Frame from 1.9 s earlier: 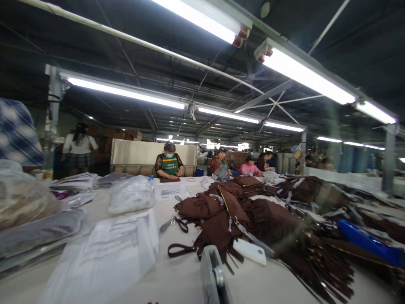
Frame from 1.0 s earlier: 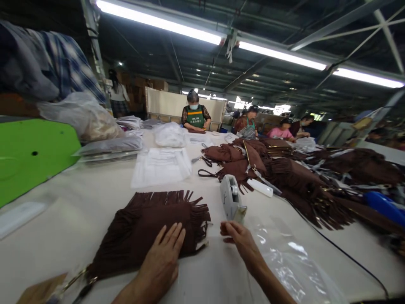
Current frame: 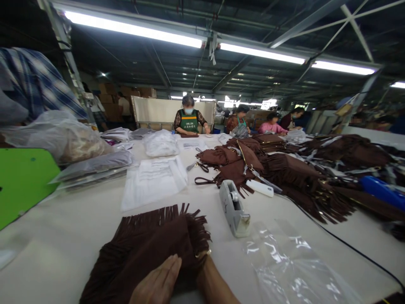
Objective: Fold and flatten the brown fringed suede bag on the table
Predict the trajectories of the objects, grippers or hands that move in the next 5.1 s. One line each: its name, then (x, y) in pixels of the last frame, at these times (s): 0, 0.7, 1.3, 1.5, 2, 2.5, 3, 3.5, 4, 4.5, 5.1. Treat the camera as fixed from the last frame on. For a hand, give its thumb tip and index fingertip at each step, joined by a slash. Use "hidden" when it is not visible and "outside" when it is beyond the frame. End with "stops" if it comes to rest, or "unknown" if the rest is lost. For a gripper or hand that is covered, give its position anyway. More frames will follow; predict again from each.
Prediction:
brown fringed suede bag: (152, 255) (152, 262) (141, 267) (141, 267) (134, 277) (140, 273) (145, 266) (144, 267) (148, 269) (148, 268) (145, 268)
left hand: (165, 281)/(180, 263) (167, 251)/(166, 229) (147, 247)/(151, 223) (144, 245)/(149, 225) (187, 278)/(187, 261) (180, 269)/(185, 272) (120, 280)/(111, 251) outside/(147, 259) (110, 261)/(119, 249) (114, 238)/(121, 230) (104, 249)/(108, 237)

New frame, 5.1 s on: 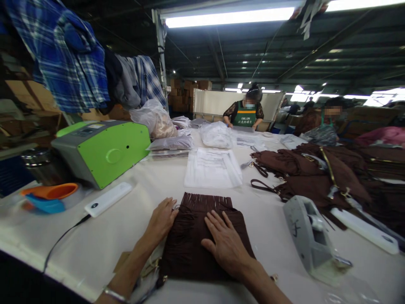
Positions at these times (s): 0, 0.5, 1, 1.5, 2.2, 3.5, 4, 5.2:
brown fringed suede bag: (204, 241) (205, 237) (203, 240) (203, 241) (209, 240) (207, 232) (205, 240) (206, 248)
left hand: (175, 208)/(177, 200) (201, 231)/(208, 221) (166, 215)/(166, 216) (185, 224)/(190, 222) (210, 251)/(206, 219) (207, 202)/(206, 203) (189, 244)/(191, 241) (208, 197)/(206, 198)
right hand: (202, 239)/(204, 218) (212, 226)/(210, 210) (205, 242)/(204, 223) (204, 239)/(204, 221) (222, 238)/(222, 217) (210, 200)/(214, 202) (217, 248)/(221, 253) (209, 203)/(209, 201)

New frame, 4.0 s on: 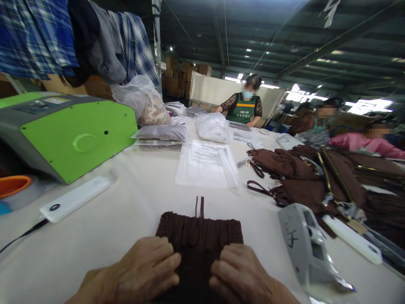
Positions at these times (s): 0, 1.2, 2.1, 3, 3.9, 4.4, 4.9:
left hand: (177, 269)/(180, 263) (201, 199)/(199, 199) (204, 204)/(201, 199) (193, 264)/(203, 255) (128, 268)/(145, 251) unknown
right hand: (211, 274)/(215, 277) (202, 206)/(202, 204) (234, 250)/(233, 255) (202, 264)/(202, 268) (175, 286)/(174, 281) unknown

